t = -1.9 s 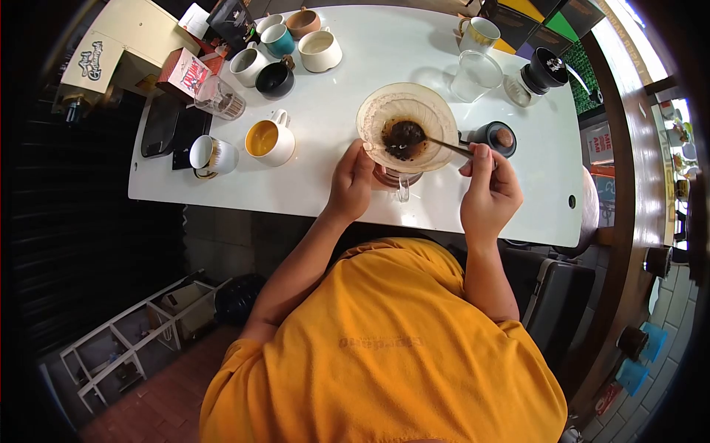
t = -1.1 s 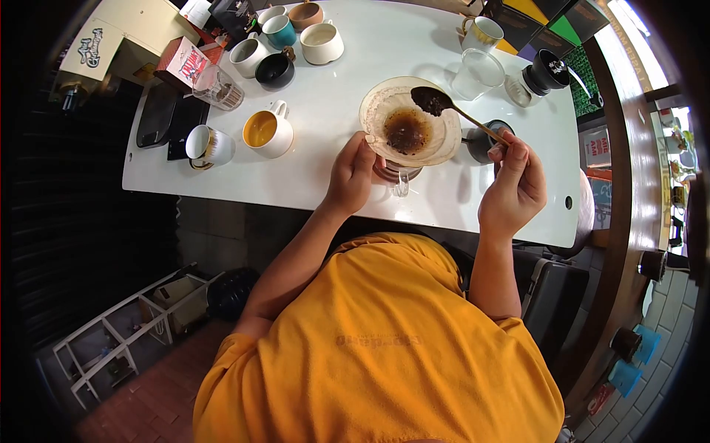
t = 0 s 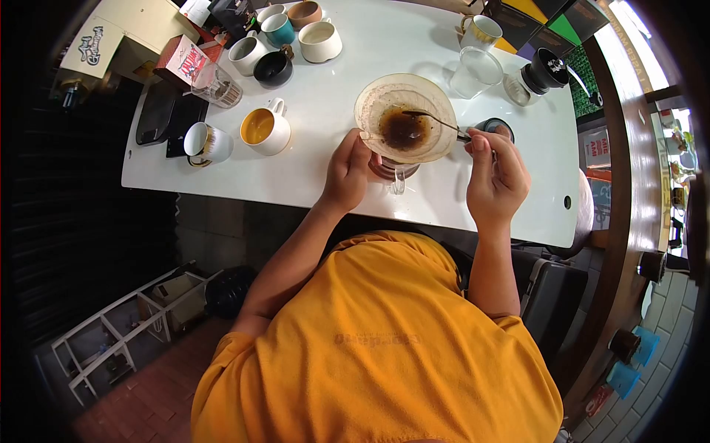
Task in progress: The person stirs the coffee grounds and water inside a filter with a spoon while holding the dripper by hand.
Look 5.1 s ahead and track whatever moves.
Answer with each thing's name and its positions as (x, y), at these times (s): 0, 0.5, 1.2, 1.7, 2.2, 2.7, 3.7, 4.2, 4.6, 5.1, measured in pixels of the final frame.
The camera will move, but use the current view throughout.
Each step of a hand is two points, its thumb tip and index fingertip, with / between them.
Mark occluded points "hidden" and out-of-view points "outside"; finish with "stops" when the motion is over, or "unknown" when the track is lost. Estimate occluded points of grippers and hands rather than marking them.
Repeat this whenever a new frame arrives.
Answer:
metal spoon: (444, 124) (429, 137) (422, 154) (425, 151) (437, 135) (434, 140) (427, 152) (425, 153) (430, 149) (447, 117)
right hand: (474, 137)/(475, 135) (447, 149)/(449, 146) (439, 169)/(442, 167) (453, 164)/(452, 163) (471, 159)/(469, 150) (468, 161)/(465, 158) (461, 163)/(465, 162) (454, 161)/(460, 158) (457, 149)/(462, 147) (466, 125)/(472, 122)

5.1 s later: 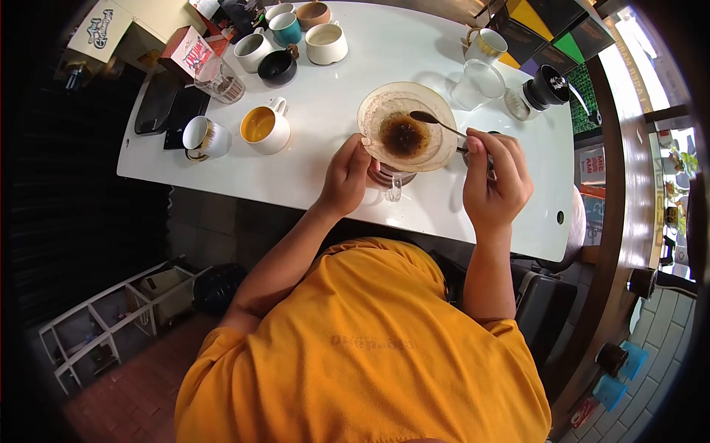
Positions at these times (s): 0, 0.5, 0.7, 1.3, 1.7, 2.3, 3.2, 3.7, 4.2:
metal spoon: (449, 128) (429, 145) (429, 150) (448, 131) (441, 128) (432, 145) (441, 126) (437, 132) (429, 139)
right hand: (468, 137)/(474, 135) (447, 148)/(455, 146) (455, 152)/(461, 152) (471, 144)/(478, 142) (459, 141)/(468, 138) (453, 155)/(460, 154) (461, 137)/(465, 133) (455, 144)/(459, 141) (449, 151)/(452, 148)

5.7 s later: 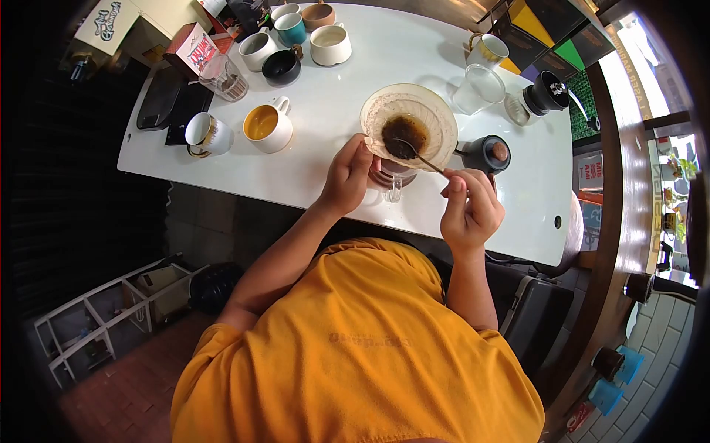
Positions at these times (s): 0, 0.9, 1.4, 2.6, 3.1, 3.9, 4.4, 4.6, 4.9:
metal spoon: (425, 161) (437, 143) (426, 151) (440, 146) (439, 144) (431, 160) (428, 138) (443, 127) (435, 132)
left hand: (367, 145)/(375, 159) (366, 143)/(379, 155) (365, 147)/(382, 144) (367, 144)/(379, 155) stops
right hand: (448, 175)/(448, 174) (461, 161)/(459, 156) (444, 158)/(447, 157) (470, 168)/(465, 161) (463, 163)/(462, 157) (450, 169)/(456, 167) (446, 149)/(452, 145) (462, 141)/(466, 136) (451, 143)/(457, 139)

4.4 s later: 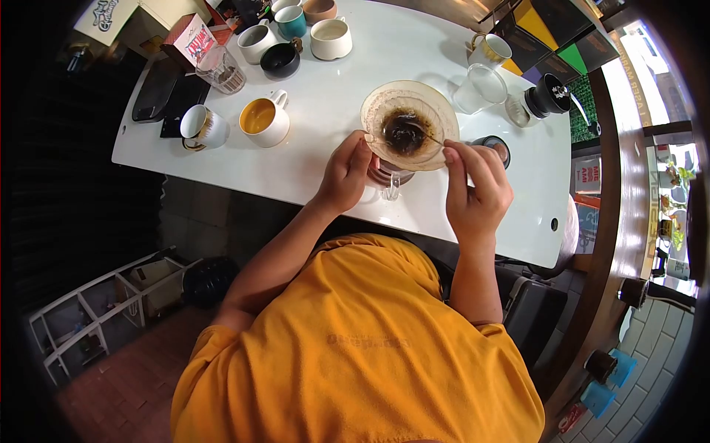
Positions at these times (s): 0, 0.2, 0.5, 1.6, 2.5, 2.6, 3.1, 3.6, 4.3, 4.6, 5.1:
metal spoon: (430, 137) (446, 127) (437, 131) (435, 128) (436, 119) (437, 119) (447, 129) (442, 127) (436, 133) (434, 141) (427, 148)
right hand: (448, 149)/(455, 145) (464, 142)/(469, 137) (454, 144)/(459, 140) (457, 151)/(463, 146) (462, 141)/(464, 135) (462, 141)/(463, 135) (474, 151)/(477, 146) (462, 142)/(469, 137) (459, 141)/(461, 137) (457, 148)/(457, 143) (456, 153)/(457, 149)

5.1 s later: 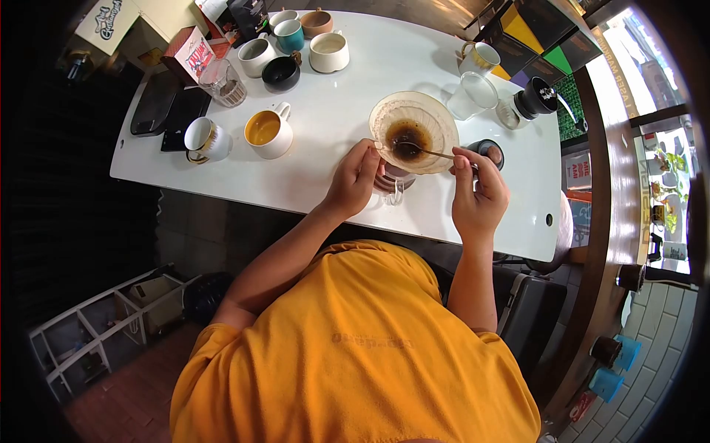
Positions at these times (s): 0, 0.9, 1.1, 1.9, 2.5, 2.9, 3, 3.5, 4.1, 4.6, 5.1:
metal spoon: (432, 153) (432, 156) (438, 146) (435, 153) (427, 158) (440, 145) (449, 142) (436, 150) (432, 160) (428, 164) (425, 168)
right hand: (458, 157)/(458, 153) (454, 163)/(452, 154) (462, 158)/(461, 150) (456, 165)/(456, 157) (443, 169)/(446, 161) (464, 154)/(462, 147) (469, 154)/(468, 146) (454, 156)/(454, 149) (453, 174)/(451, 167) (450, 183)/(449, 176) (444, 190)/(445, 182)

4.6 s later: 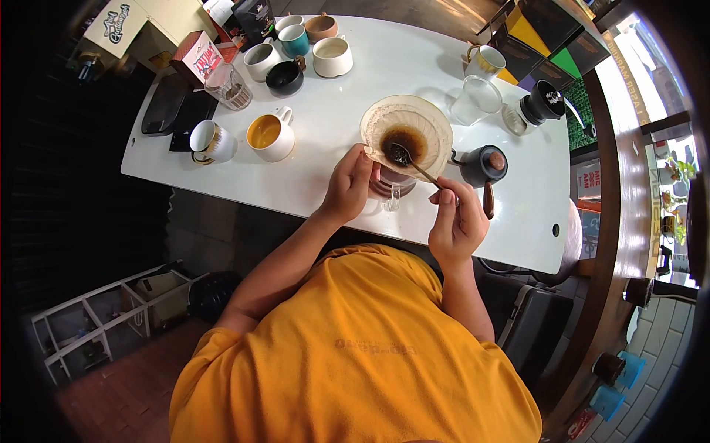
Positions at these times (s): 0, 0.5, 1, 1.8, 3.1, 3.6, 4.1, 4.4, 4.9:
metal spoon: (420, 169) (415, 173) (425, 164) (435, 148) (420, 168) (415, 174) (429, 158) (432, 152) (430, 169)
right hand: (443, 189)/(441, 181) (436, 196)/(436, 187) (444, 187)/(446, 175) (454, 169)/(455, 156) (439, 184)/(439, 176) (433, 196)/(436, 188) (444, 182)/(449, 173) (446, 171)/(449, 163) (450, 186)/(457, 178)

